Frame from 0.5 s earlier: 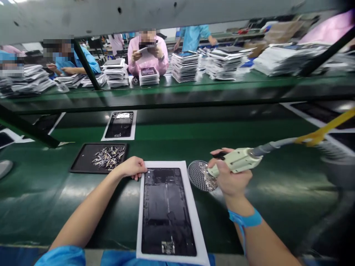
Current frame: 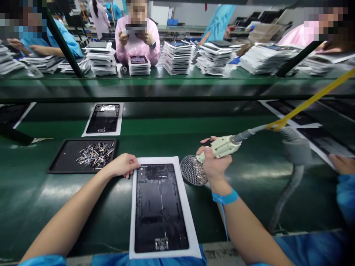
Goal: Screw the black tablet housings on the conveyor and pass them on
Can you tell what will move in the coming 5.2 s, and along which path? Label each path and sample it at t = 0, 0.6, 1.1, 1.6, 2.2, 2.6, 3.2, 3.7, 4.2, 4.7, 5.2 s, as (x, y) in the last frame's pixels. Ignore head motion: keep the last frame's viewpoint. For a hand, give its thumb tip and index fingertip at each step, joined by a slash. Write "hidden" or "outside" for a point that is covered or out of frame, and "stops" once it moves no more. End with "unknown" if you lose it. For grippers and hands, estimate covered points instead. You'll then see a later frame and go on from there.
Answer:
pale green electric screwdriver: (223, 147) (220, 147) (220, 150) (148, 152) (145, 153) (212, 146) (219, 150) (218, 150) (219, 150) (196, 171) (177, 179)
black tablet housing on white sheet: (159, 206) (159, 206) (156, 209) (153, 212) (154, 210) (159, 209) (158, 168) (159, 168) (159, 168) (158, 168) (155, 168)
left hand: (144, 166)/(135, 169) (144, 166)/(135, 169) (142, 168)/(136, 170) (142, 167)/(134, 171) (140, 168)/(134, 170) (152, 164)/(150, 157) (153, 138)/(152, 140) stops
right hand: (204, 146)/(211, 140) (202, 146)/(209, 140) (200, 147)/(205, 141) (133, 157)/(138, 146) (131, 159)/(136, 149) (193, 145)/(200, 137) (200, 149)/(207, 141) (199, 149)/(207, 141) (200, 149)/(206, 142) (180, 174)/(181, 161) (161, 186)/(163, 171)

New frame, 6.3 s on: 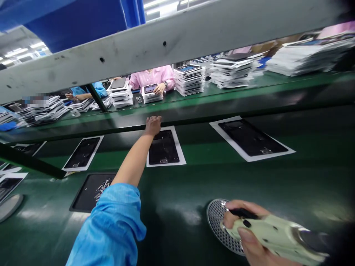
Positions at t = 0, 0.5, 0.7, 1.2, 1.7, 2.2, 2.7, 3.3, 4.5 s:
pale green electric screwdriver: (280, 238) (254, 211) (248, 208) (243, 204) (242, 207) (244, 210) (280, 230) (266, 232) (259, 229)
black tablet housing on white sheet: (163, 146) (87, 196) stops
black tablet housing on white sheet: (251, 137) (251, 137) (251, 137) (251, 137) (251, 137) (251, 137) (251, 137) (225, 140) (217, 140)
left hand: (160, 124)/(163, 120) (185, 214)/(183, 210) (182, 214)/(181, 212) (182, 209)/(182, 208) (183, 210)/(182, 210) (181, 210)/(181, 211) (204, 153)/(202, 156) (200, 142)/(194, 140) (215, 159)/(217, 159)
right hand: (233, 222)/(228, 207) (225, 205)/(228, 195) (222, 204)/(225, 197) (220, 202)/(222, 188) (220, 204)/(220, 193) (220, 207)/(220, 193) (249, 224)/(248, 209) (245, 233)/(241, 217) (244, 232)/(233, 216)

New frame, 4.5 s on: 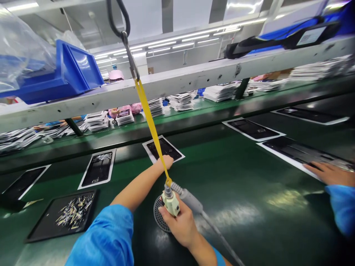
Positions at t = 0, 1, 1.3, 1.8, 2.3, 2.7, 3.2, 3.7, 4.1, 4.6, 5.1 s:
pale green electric screwdriver: (171, 203) (174, 184) (170, 179) (177, 184) (176, 185) (175, 184) (174, 186) (173, 189) (175, 188) (173, 189) (177, 188)
black tablet housing on white sheet: (163, 151) outside outside outside outside outside outside outside outside outside outside
small thin metal part: hidden hidden hidden hidden hidden (61, 201) (115, 207) hidden hidden hidden hidden
left hand: (170, 166)/(172, 166) outside outside (69, 203)/(69, 206) (80, 204)/(69, 208) (64, 203)/(58, 206) (113, 213)/(118, 210) (118, 219)/(120, 225) (124, 237)/(124, 221) (118, 223)/(118, 223) (120, 214)/(117, 222)
right hand: (162, 206)/(159, 200) (161, 190)/(165, 182) (158, 183)/(162, 177) (164, 187)/(169, 181) (163, 188)/(167, 187) (163, 188)/(166, 183) (160, 192)/(164, 186) (161, 194)/(162, 188) (162, 193)/(165, 186) (159, 193)/(163, 185) (163, 189)/(166, 182)

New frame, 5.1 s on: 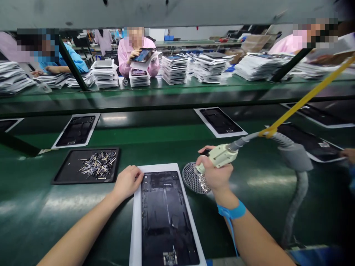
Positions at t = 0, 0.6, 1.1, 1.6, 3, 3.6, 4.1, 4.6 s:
pale green electric screwdriver: (221, 156) (222, 156) (222, 156) (165, 162) (223, 150) (218, 148) (218, 148) (197, 184)
black tablet housing on white sheet: (167, 216) (167, 216) (167, 217) (168, 221) (165, 214) (161, 182) stops
left hand: (141, 172)/(138, 179) (141, 173)/(138, 179) (141, 173)/(138, 179) (144, 173)/(141, 178) (161, 169)/(158, 172) (158, 150)/(158, 150) stops
right hand: (200, 155)/(204, 149) (202, 154)/(206, 150) (203, 154)/(206, 151) (148, 164)/(152, 157) (204, 148)/(209, 143) (201, 146)/(206, 142) (200, 147)/(205, 142) (178, 187)/(176, 177)

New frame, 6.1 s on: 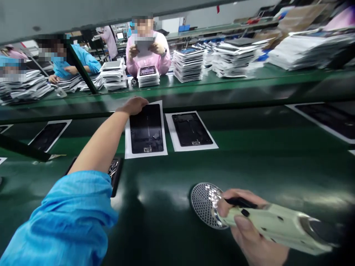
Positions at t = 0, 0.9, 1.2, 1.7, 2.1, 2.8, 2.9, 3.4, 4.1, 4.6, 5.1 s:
pale green electric screwdriver: (275, 225) (263, 215) (269, 211) (258, 199) (243, 192) (246, 192) (247, 193) (251, 194) (253, 198) (254, 196) (246, 189)
black tablet housing on white sheet: (146, 129) (131, 134) stops
black tablet housing on white sheet: (191, 130) (186, 130) (183, 144) (169, 260) outside (171, 259) (171, 259) (171, 259) (171, 249) (169, 254) (169, 254)
small thin metal part: hidden hidden hidden hidden hidden hidden hidden (114, 183) (144, 191) hidden hidden
left hand: (143, 105)/(147, 107) (185, 148)/(186, 149) (174, 157)/(177, 156) outside outside/(144, 262) (87, 169)/(86, 173) (87, 170)/(85, 174) (107, 183)/(111, 179) (141, 196)/(141, 199) (141, 189)/(140, 191) (142, 188)/(139, 192)
right hand: (235, 213)/(233, 195) (227, 204)/(228, 193) (231, 200)/(234, 190) (222, 190)/(229, 182) (213, 184)/(219, 178) (215, 186)/(221, 180) (215, 185)/(221, 180) (218, 187)/(224, 182) (216, 190)/(222, 183) (219, 187)/(229, 179) (217, 183)/(224, 176)

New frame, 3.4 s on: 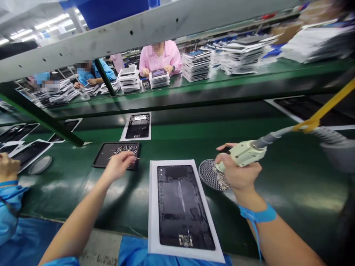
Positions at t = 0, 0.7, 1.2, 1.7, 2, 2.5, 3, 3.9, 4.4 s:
pale green electric screwdriver: (245, 154) (247, 157) (247, 156) (244, 154) (243, 154) (206, 153) (165, 155) (233, 150) (244, 146)
black tablet housing on white sheet: (183, 206) (183, 203) (182, 204) (182, 204) (182, 205) (182, 205) (181, 206) (182, 205) (178, 170)
small thin metal part: (137, 158) (160, 168) hidden hidden hidden hidden hidden hidden hidden
left hand: (132, 157)/(134, 156) (158, 171)/(158, 174) (157, 165)/(156, 168) (158, 165)/(156, 168) (159, 165)/(156, 168) (158, 166)/(158, 169) (158, 167)/(154, 170) (175, 165)/(172, 167) (177, 142)/(175, 144)
right hand: (220, 152)/(225, 149) (218, 155)/(224, 150) (221, 153)/(229, 147) (220, 153)/(226, 147) (219, 153)/(226, 148) (187, 154)/(190, 148) (152, 159)/(154, 152) (209, 149)/(216, 141) (222, 145)/(228, 140)

